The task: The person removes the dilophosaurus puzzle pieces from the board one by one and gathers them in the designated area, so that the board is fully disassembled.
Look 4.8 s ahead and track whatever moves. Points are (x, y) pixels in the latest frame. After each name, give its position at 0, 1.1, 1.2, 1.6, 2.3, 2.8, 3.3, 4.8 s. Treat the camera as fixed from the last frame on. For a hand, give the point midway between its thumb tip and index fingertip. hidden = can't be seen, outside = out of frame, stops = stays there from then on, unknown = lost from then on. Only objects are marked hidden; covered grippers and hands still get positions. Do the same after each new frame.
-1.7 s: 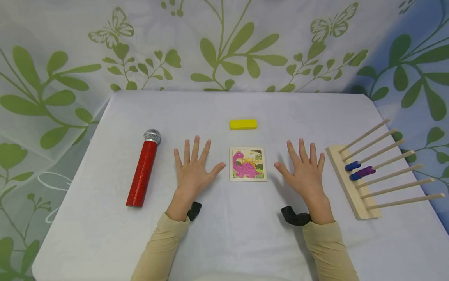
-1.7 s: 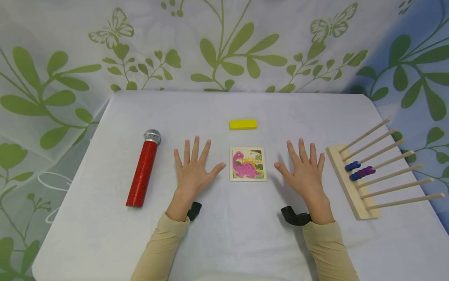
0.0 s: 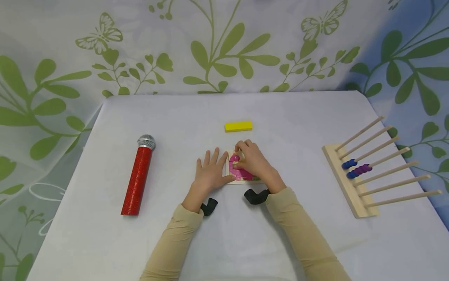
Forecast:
puzzle piece with pink dinosaur head: (235, 158) (269, 153) stops
pale puzzle piece with pink tab: (243, 157) (243, 157) (243, 157) (243, 157) (243, 157) (244, 158) (244, 157) (284, 152)
right hand: (238, 160) (275, 151) (275, 151) (257, 156) (249, 162) (249, 160) (251, 156) (256, 161)

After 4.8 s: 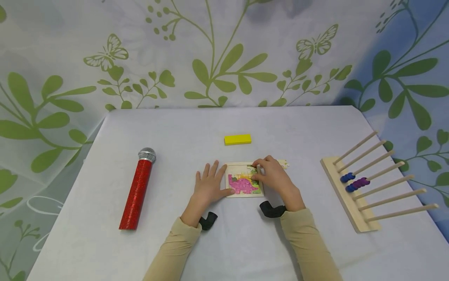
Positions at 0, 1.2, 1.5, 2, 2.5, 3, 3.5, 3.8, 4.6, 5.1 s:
corner puzzle piece with brown patch: (253, 169) (281, 159) (298, 162) stops
puzzle piece with pink dinosaur neck: (234, 180) (234, 180) (234, 180) (234, 180) (234, 180) (234, 178) (241, 176) (267, 175) stops
right hand: (255, 172) (284, 159) (303, 161) (298, 159) (241, 177) (239, 180) (249, 174) (272, 175) (255, 178) (247, 180)

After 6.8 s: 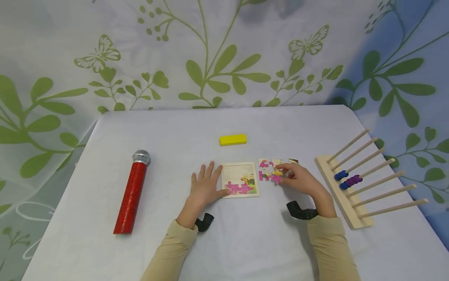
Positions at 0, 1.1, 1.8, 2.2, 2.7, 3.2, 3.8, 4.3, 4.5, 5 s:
green and yellow puzzle piece: (250, 181) (248, 181) (248, 179) (282, 173) (295, 177) stops
pink and green corner puzzle piece: (231, 189) (231, 189) (231, 189) (231, 189) (231, 189) (231, 189) (231, 189) (231, 189) (232, 189) (266, 187)
right hand: (281, 174) (252, 183) (253, 182) (285, 175) (299, 177) (245, 184) (234, 191) (234, 190) (235, 190) (270, 188)

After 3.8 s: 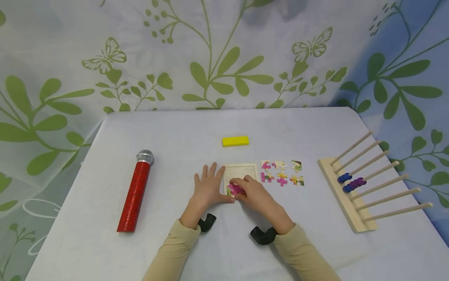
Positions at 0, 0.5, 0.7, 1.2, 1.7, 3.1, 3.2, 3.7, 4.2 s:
pink and green corner puzzle piece: (233, 190) (234, 189) (234, 190) (268, 188) (271, 192) hidden hidden (270, 189) (270, 189)
mostly pink puzzle piece: (243, 191) (243, 191) (243, 191) (243, 191) (243, 191) (242, 190) (243, 190) (286, 193) hidden
right hand: (236, 191) (236, 190) (237, 191) (272, 190) (271, 191) (248, 193) (250, 192) (291, 194) (268, 189)

